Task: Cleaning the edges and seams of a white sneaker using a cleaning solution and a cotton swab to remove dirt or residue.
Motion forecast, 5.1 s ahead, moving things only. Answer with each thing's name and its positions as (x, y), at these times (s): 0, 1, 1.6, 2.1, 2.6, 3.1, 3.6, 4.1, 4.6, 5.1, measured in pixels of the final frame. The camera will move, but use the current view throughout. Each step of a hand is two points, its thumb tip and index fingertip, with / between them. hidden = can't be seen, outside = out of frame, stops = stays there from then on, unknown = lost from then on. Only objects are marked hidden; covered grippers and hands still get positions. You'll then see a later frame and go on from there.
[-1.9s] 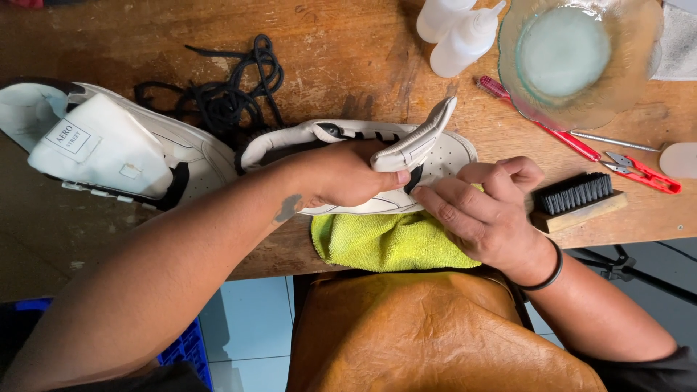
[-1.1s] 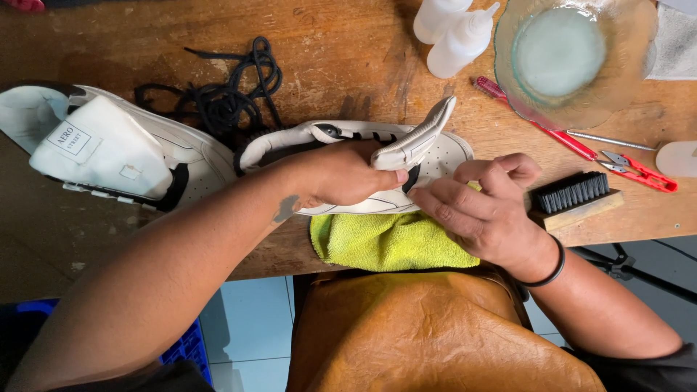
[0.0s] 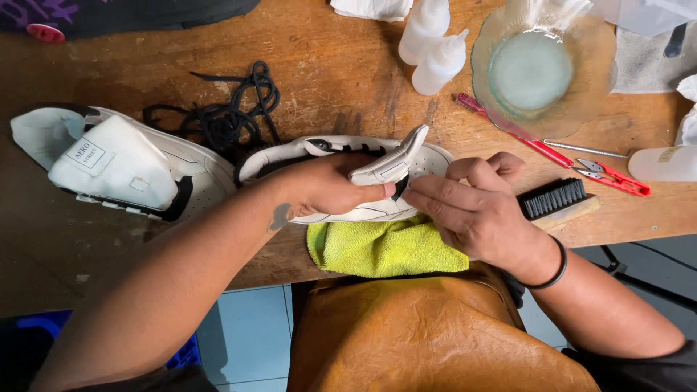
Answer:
white sneaker with black trim: (348, 176) (329, 183) (333, 182) (327, 183) (328, 184) (327, 182) (339, 171) (335, 177) (330, 176) (330, 175)
left hand: (392, 188)/(393, 174) (382, 201)/(376, 196) (383, 203)/(382, 201) (384, 211)/(388, 207) (385, 211)/(387, 215) (379, 206)/(379, 210) (337, 212)/(373, 217) (403, 221)/(350, 211) (394, 209)/(360, 213) (376, 222)/(361, 221)
right hand: (428, 193)/(410, 192) (404, 219)/(400, 215) (396, 220)/(391, 215) (401, 211)/(396, 208) (402, 218)/(395, 216) (393, 232)/(385, 227) (407, 231)/(403, 231) (401, 239)/(397, 230) (402, 246)/(396, 238) (401, 229)/(394, 226)

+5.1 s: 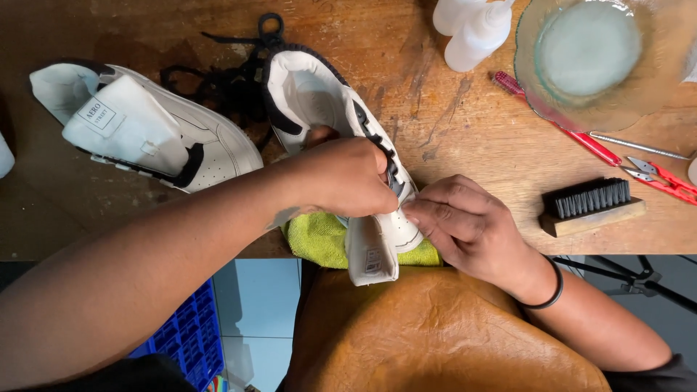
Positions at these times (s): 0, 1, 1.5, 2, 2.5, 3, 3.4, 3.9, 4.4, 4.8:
white sneaker with black trim: (343, 150) (345, 151) (347, 152) (347, 152) (348, 153) (347, 153) (345, 152) (348, 151) (353, 154) (356, 168)
small white cotton wad: hidden (399, 196) (406, 187) (405, 183) (412, 180) hidden hidden hidden (436, 175) (423, 196)
left hand: (387, 205)/(373, 202) (382, 194)/(365, 207) (388, 197)/(372, 208) (388, 195)/(373, 208) (385, 198)/(367, 206) (387, 205)/(357, 209) (380, 204)/(357, 211) (377, 202)/(355, 211) (393, 207)/(364, 211) (382, 220)/(367, 225)
right hand: (413, 215)/(406, 212) (405, 211)/(395, 209) (411, 201)/(399, 200) (410, 194)/(401, 197) (409, 189)/(408, 191) (406, 207)/(399, 208) (393, 221)/(388, 218) (394, 219)/(387, 217) (435, 181)/(434, 182) (422, 202)/(418, 205)

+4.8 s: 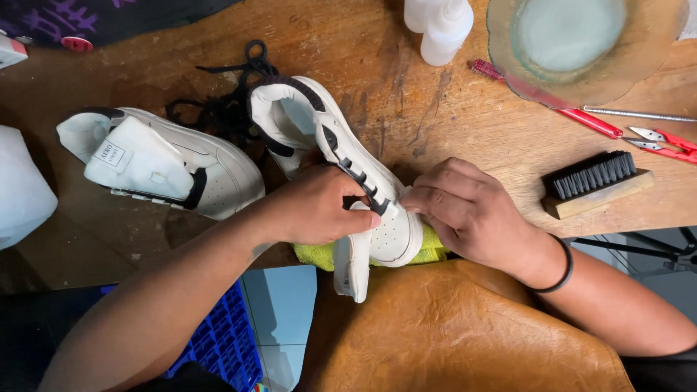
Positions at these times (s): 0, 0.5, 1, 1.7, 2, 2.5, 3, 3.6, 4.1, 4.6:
white sneaker with black trim: (342, 172) (341, 165) (347, 150) stops
small white cotton wad: (404, 193) (402, 200) (407, 176) (411, 198) (406, 204) (403, 181) (412, 182) (413, 175) hidden hidden
left hand: (371, 220)/(360, 225) (377, 210)/(364, 217) (382, 200)/(355, 206) (384, 200)/(358, 207) (388, 200)/(360, 208) (388, 195)/(355, 207) (390, 195)/(355, 207) (388, 195)/(357, 205) (388, 193)/(366, 204) (394, 194)/(374, 202)
right hand: (403, 199)/(400, 202) (404, 209)/(398, 211) (418, 198)/(405, 196) (415, 202)/(406, 205) (412, 208)/(401, 212) (408, 189)/(402, 194) (420, 180)/(410, 188) (415, 183)/(411, 190) (408, 217)/(403, 222) (407, 225)/(405, 225)

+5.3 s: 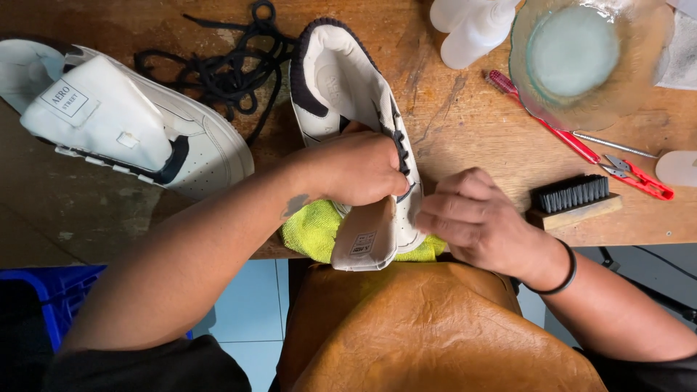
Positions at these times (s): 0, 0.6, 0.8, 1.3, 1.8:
right hand: (414, 224)/(413, 219) (421, 215)/(416, 211) (410, 239)/(409, 236) (409, 237)/(409, 233) (414, 230)/(403, 224)

